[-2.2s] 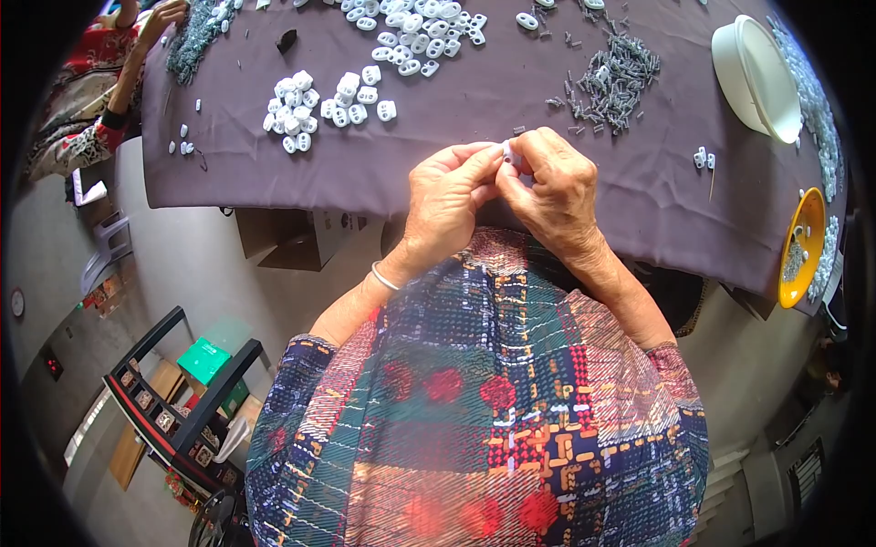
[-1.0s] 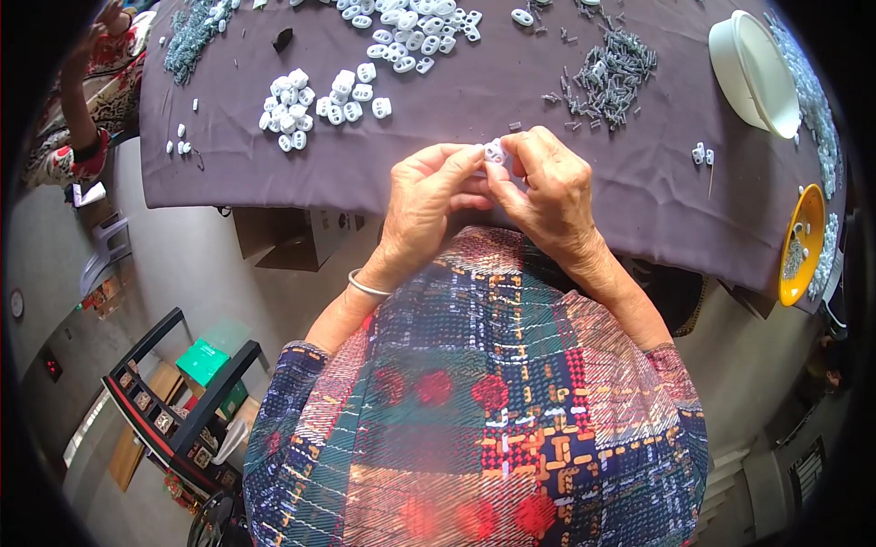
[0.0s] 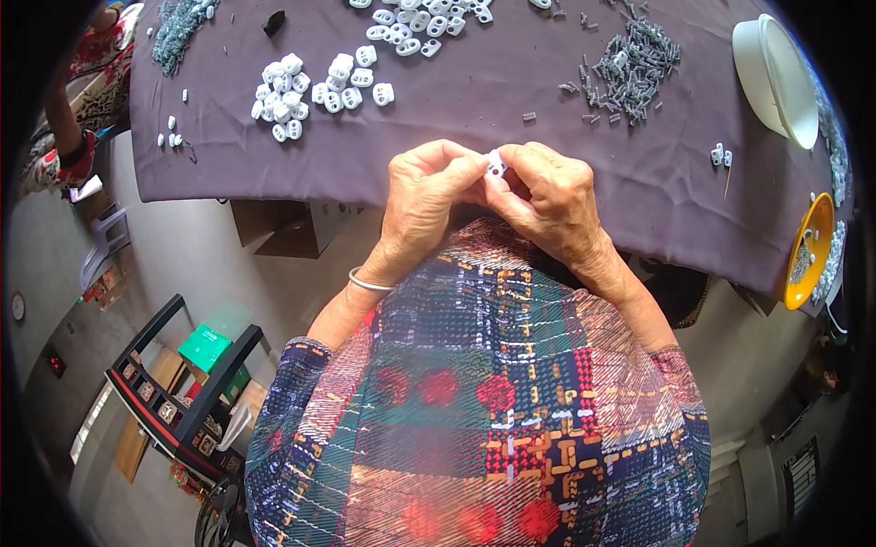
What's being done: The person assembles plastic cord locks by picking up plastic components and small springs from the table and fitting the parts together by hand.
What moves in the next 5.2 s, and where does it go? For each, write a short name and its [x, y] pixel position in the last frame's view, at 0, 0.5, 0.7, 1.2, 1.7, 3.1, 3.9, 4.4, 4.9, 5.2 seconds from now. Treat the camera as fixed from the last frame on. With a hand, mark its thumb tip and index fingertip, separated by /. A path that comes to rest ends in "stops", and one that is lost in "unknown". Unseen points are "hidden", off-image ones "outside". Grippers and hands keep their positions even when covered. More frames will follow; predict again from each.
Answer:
white oval cord lock housing: [494, 164] [494, 165] [493, 165] [492, 165] [492, 166] [487, 166] [475, 174] [471, 164] [466, 154] [466, 153]
white two-hole cord lock plunger: [498, 167] [498, 168] [497, 167] [496, 168] [496, 167] [511, 151] [513, 146] [510, 143] stops
small metal spring: hidden hidden hidden hidden hidden [500, 159] [501, 153] [504, 149] [506, 141] [504, 139]
left hand: [477, 156]/[485, 164] [475, 155]/[484, 163] [476, 155]/[484, 164] [475, 160]/[484, 167] [477, 160]/[484, 162] [479, 162]/[483, 160] [475, 149]/[488, 151] [495, 150]/[500, 156] [496, 140]/[500, 143] [499, 141]/[498, 142]
right hand: [496, 176]/[510, 172] [496, 178]/[507, 171] [495, 178]/[506, 172] [495, 178]/[508, 173] [494, 178]/[496, 155] [513, 155]/[511, 160] [522, 144]/[517, 151] [520, 141]/[514, 151] [521, 134]/[515, 144] [516, 137]/[513, 142]

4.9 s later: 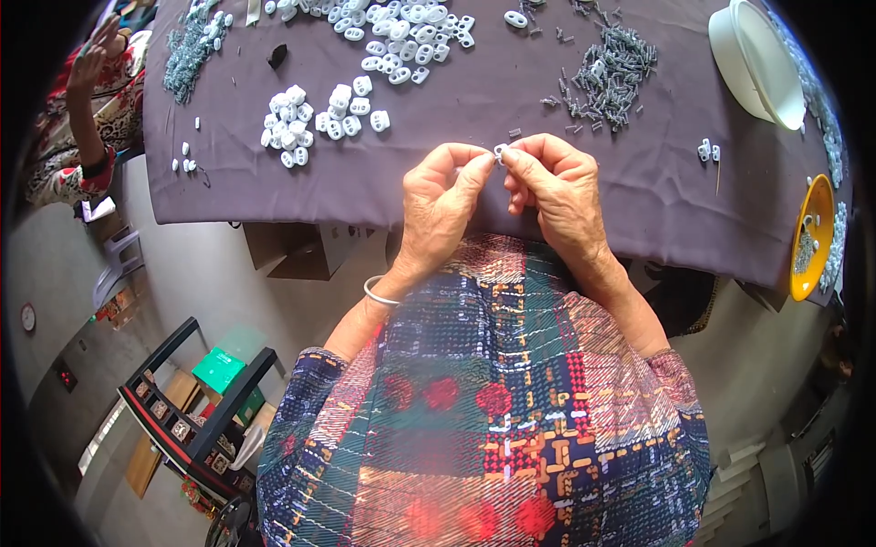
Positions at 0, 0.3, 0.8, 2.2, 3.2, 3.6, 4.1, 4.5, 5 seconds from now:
white oval cord lock housing: [458, 172] [458, 172] [457, 170] hidden [452, 140] [456, 136] [466, 137] [462, 140] [457, 142]
white two-hole cord lock plunger: [501, 153] [498, 154] [494, 153] [501, 141] [517, 142] stops
left hand: [485, 158]/[490, 160] [488, 158]/[488, 159] [486, 157]/[485, 160] [482, 142]/[489, 142] [459, 143]/[455, 122] [444, 134]/[455, 128] [455, 133]/[462, 129] [464, 157]/[456, 145] [451, 150]/[447, 137]
right hand: [507, 149]/[504, 159] [503, 153]/[502, 158] [498, 153]/[498, 161] [504, 143]/[501, 146] [523, 143]/[519, 142] stops

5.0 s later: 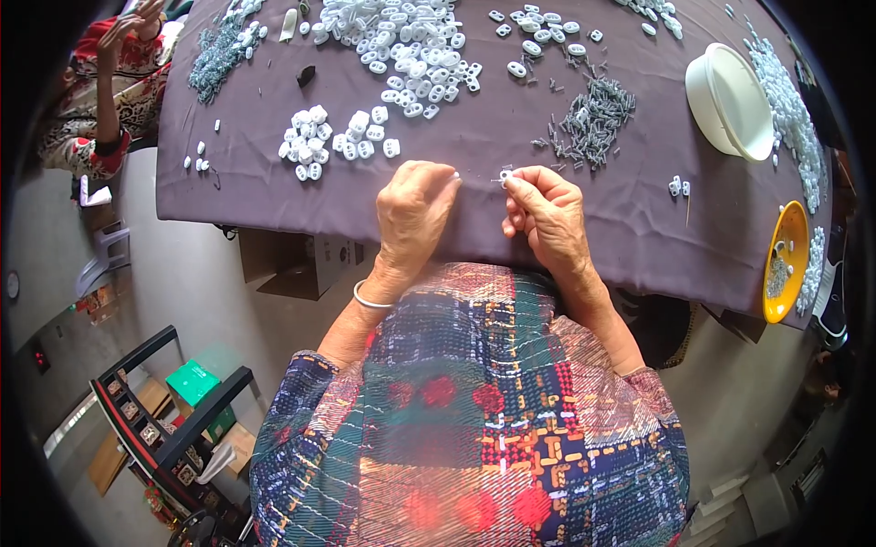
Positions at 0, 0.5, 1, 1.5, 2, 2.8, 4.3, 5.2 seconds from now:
white oval cord lock housing: [456, 175] [468, 175] [481, 193] [483, 198] [486, 204] [484, 203] [472, 186] [485, 202]
white two-hole cord lock plunger: [505, 176] [516, 182] [507, 186] [498, 192] [496, 198] [494, 201] [478, 186] hidden
left hand: [450, 182]/[448, 170] [458, 174]/[464, 167] [470, 193]/[474, 184] [473, 199]/[476, 188] [475, 205]/[480, 196] [479, 205]/[480, 197] [467, 194]/[467, 184] [471, 202]/[474, 200]
right hand: [510, 180]/[507, 181] [520, 186]/[515, 187] [511, 191]/[510, 190] [506, 194]/[503, 198] [503, 203]/[500, 208] [504, 208]/[506, 206] [482, 200]/[482, 184] [487, 212]/[489, 198]

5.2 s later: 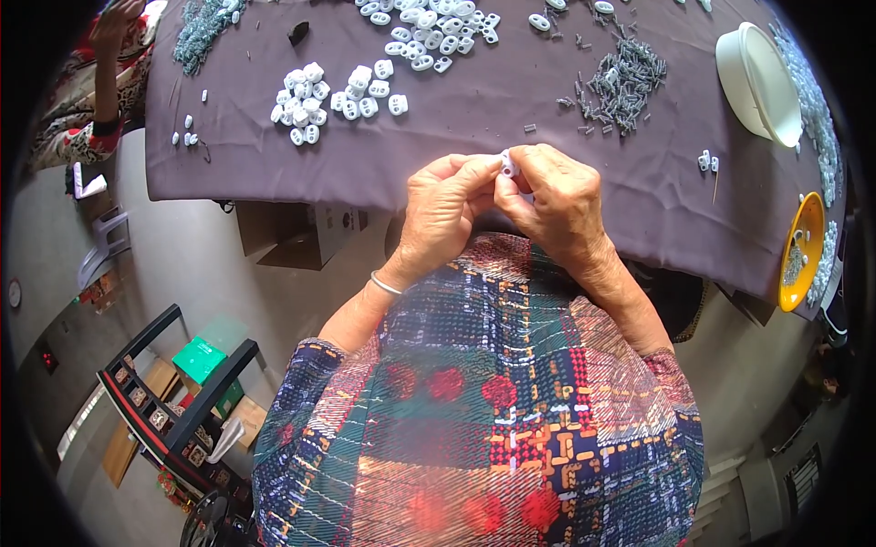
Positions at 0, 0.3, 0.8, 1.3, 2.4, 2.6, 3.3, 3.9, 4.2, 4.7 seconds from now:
white oval cord lock housing: [506, 164] [509, 163] [508, 165] hidden [497, 171] [497, 168] [378, 87] hidden hidden hidden
white oval cord lock housing: hidden hidden hidden hidden hidden hidden hidden hidden [515, 49] [483, 127]
left hand: [490, 163]/[493, 161] [485, 159]/[494, 160] [487, 160]/[493, 161] [488, 153]/[493, 152] [476, 164]/[477, 169] [476, 162]/[478, 166] [389, 103]/[382, 96] [404, 60]/[398, 47] [509, 67]/[507, 48] [468, 141]/[467, 119]
right hand: [508, 175]/[511, 159] [510, 174]/[513, 159] [509, 177]/[511, 166] [505, 168]/[508, 163] [498, 181]/[503, 174] [497, 178]/[503, 173] [555, 138]/[553, 121] [584, 118]/[587, 109] [573, 120]/[576, 110] [580, 113]/[581, 101]

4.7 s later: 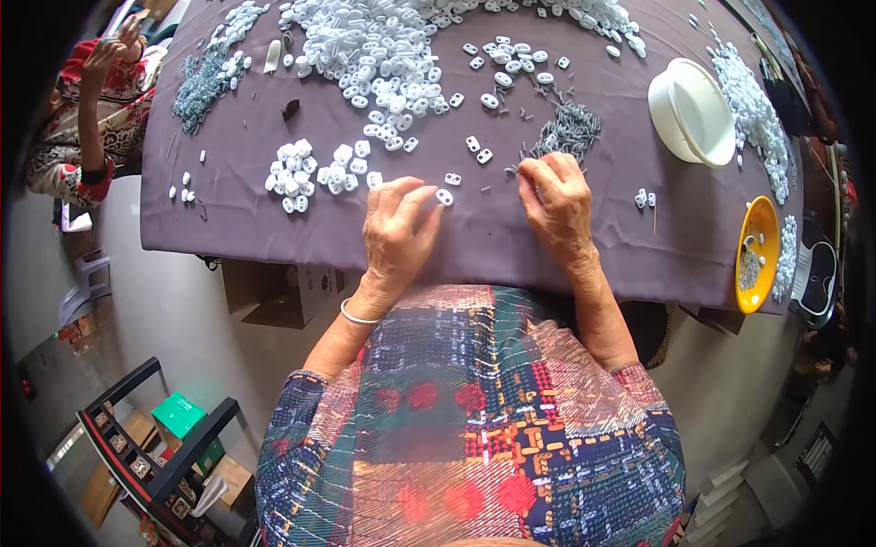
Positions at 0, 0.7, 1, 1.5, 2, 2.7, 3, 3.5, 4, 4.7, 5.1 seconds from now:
white two-hole cord lock plunger: [453, 179] [453, 179] [453, 179] [454, 177] [476, 183] [511, 192] [519, 206] [506, 207] [495, 218] [490, 218] [482, 221]
small metal spring: [486, 189] [486, 189] [486, 189] [486, 189] [486, 189] [486, 189] [488, 196] [492, 208] [489, 220] [485, 218] [476, 221]
left hand: [433, 210]/[432, 191] [438, 212]/[427, 186] [447, 205]/[440, 187] [449, 181]/[433, 167] [446, 178]/[443, 164] [460, 198]/[453, 180] [488, 208]/[487, 198] [484, 213]/[480, 199] [484, 228]/[475, 197] [480, 226]/[471, 201] [470, 228]/[463, 206]
right hand: [526, 176]/[526, 166] [506, 193]/[506, 186] [500, 205]/[494, 192] [499, 201]/[500, 193] [490, 208]/[486, 194] [515, 197]/[513, 190] [523, 207]/[526, 200] [516, 206]/[508, 202] [506, 221]/[500, 212] [500, 221]/[494, 216] [489, 224]/[484, 223]

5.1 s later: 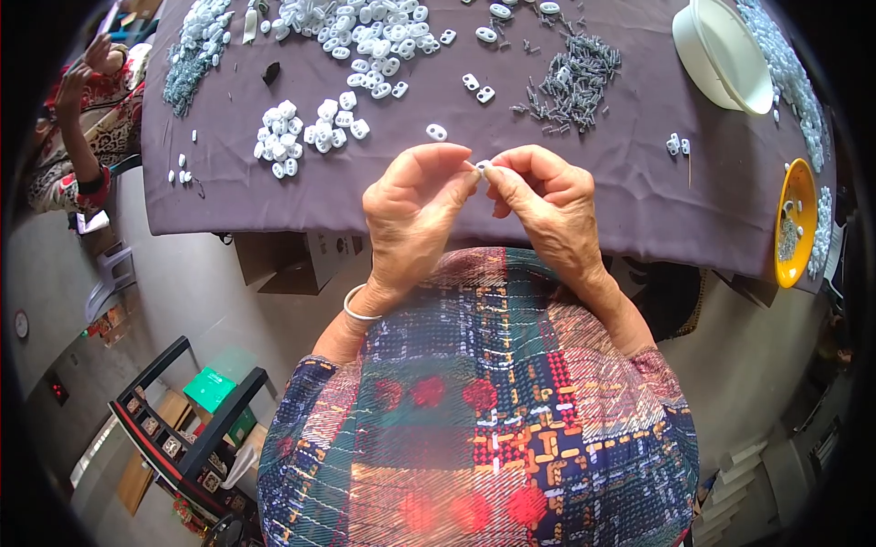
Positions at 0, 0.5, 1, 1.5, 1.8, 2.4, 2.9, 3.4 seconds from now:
white oval cord lock housing: [437, 131] [437, 131] [437, 131] [437, 131] [437, 131] [437, 131] [441, 131] [436, 154]
white two-hole cord lock plunger: [483, 167] [490, 152] [486, 158] [489, 158] [486, 160] [504, 146] stops
small metal spring: [474, 167] [484, 161] [482, 165] [487, 159] [489, 156] [494, 150] stops
left hand: [470, 176]/[461, 151] [474, 162]/[479, 160] [472, 165]/[475, 163] [473, 164]/[480, 164] [475, 164]/[479, 166] [424, 136]/[407, 124] [442, 135]/[440, 121] [429, 154]/[430, 143]
right hand: [492, 170]/[488, 170] [500, 153]/[491, 151] [493, 162]/[487, 162] [494, 161]/[489, 165] [491, 160]/[489, 166] [507, 148]/[505, 150] stops

